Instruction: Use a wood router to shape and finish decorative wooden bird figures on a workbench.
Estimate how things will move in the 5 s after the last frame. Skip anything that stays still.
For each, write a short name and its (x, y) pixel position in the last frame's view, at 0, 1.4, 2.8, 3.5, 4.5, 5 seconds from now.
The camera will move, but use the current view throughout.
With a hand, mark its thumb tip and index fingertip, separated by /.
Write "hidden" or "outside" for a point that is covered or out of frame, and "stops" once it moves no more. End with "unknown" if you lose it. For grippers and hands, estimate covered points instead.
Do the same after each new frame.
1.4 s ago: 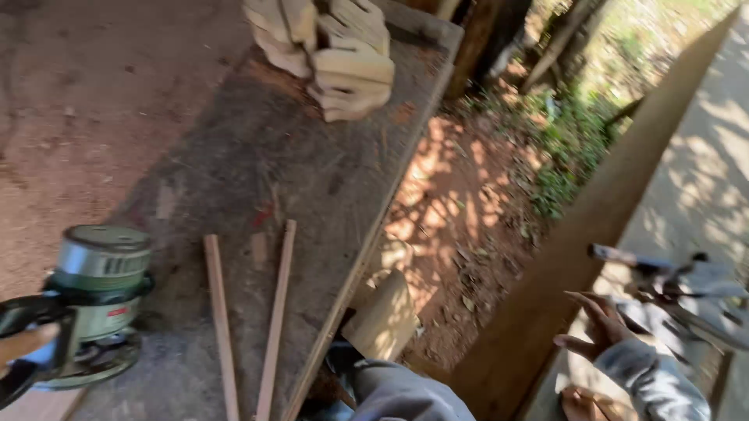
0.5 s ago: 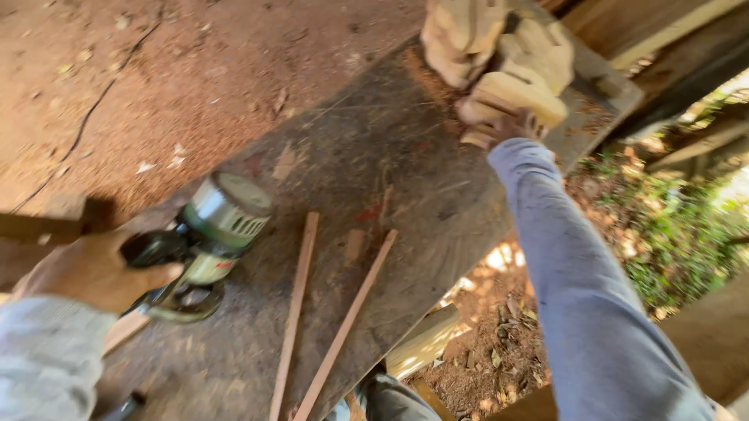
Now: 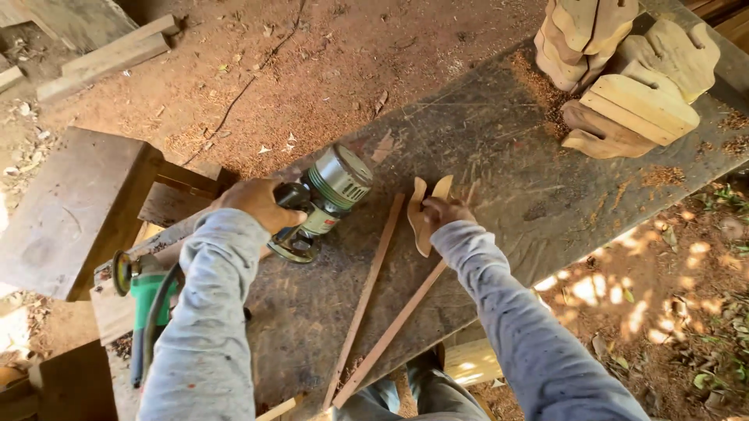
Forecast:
green and silver wood router: (322, 201) (326, 239) (370, 246) (372, 241) (356, 255) (348, 262)
wooden bird figure: (424, 215) (397, 295) (397, 295) (399, 308) (390, 309) (386, 308)
left hand: (298, 213)/(287, 192) (322, 302)/(306, 300) (340, 312)/(338, 301) (340, 306)/(339, 294) (326, 326)/(327, 311) (322, 338)/(322, 323)
right hand: (429, 219)/(426, 203) (363, 204)/(333, 178) (419, 281)/(420, 269) (417, 278)/(420, 266) (407, 292)/(407, 276) (402, 295)/(402, 279)

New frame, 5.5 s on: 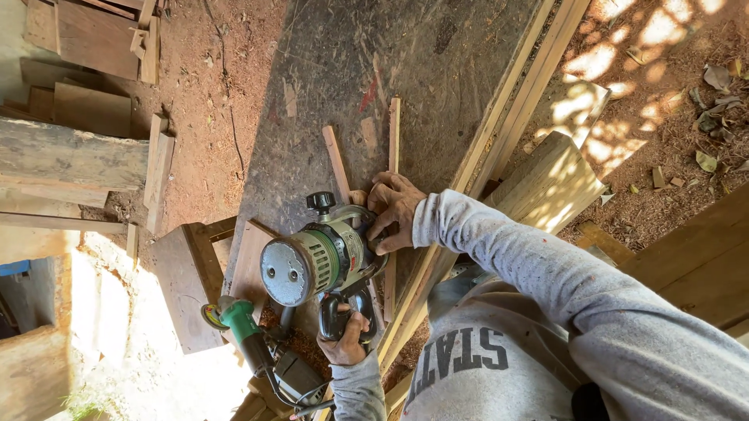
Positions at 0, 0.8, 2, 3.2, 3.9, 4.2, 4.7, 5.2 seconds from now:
green and silver wood router: (323, 257) (328, 274) (334, 287) (330, 281) (277, 257) (273, 238) (286, 238) (277, 245)
wooden bird figure: (359, 199) (356, 201) (360, 204) (359, 208) (380, 239) (361, 221) (354, 218) (366, 210)
left hand: (355, 318)/(346, 308) (363, 332)/(351, 322) (374, 344)/(362, 332) (359, 352)/(340, 330) (286, 317)/(275, 304) (282, 274)/(273, 271) (292, 275)/(286, 275) (284, 282)/(277, 280)
right hand: (380, 248)/(374, 236) (364, 235)/(359, 217) (379, 245)/(366, 224) (378, 242)/(371, 222) (400, 209)/(378, 203) (376, 204)/(364, 193) (370, 258)/(358, 251) (387, 237)/(345, 197)

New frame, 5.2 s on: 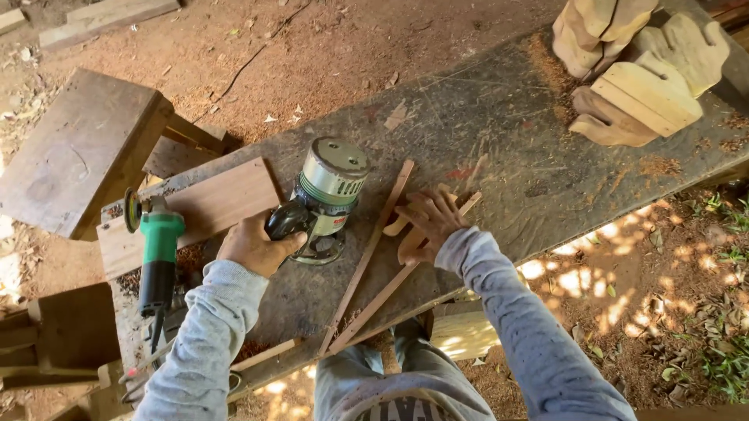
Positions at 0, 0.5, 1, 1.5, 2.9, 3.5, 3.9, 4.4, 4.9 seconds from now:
green and silver wood router: (324, 199) (320, 192) (303, 231) (379, 208) (410, 186) (416, 183) stops
wooden bird figure: (412, 236) (403, 236) (399, 264) stops
left hand: (304, 235)/(286, 226) (304, 235)/(285, 227) (293, 297)/(283, 287) (361, 278)/(350, 261) (381, 253)/(383, 243) (380, 244)/(382, 235) stops
right hand: (406, 268)/(396, 211) (389, 269)/(388, 215) (327, 198)/(304, 174) (412, 195)/(394, 155) (442, 227)/(450, 224) (445, 227)/(454, 225) stops

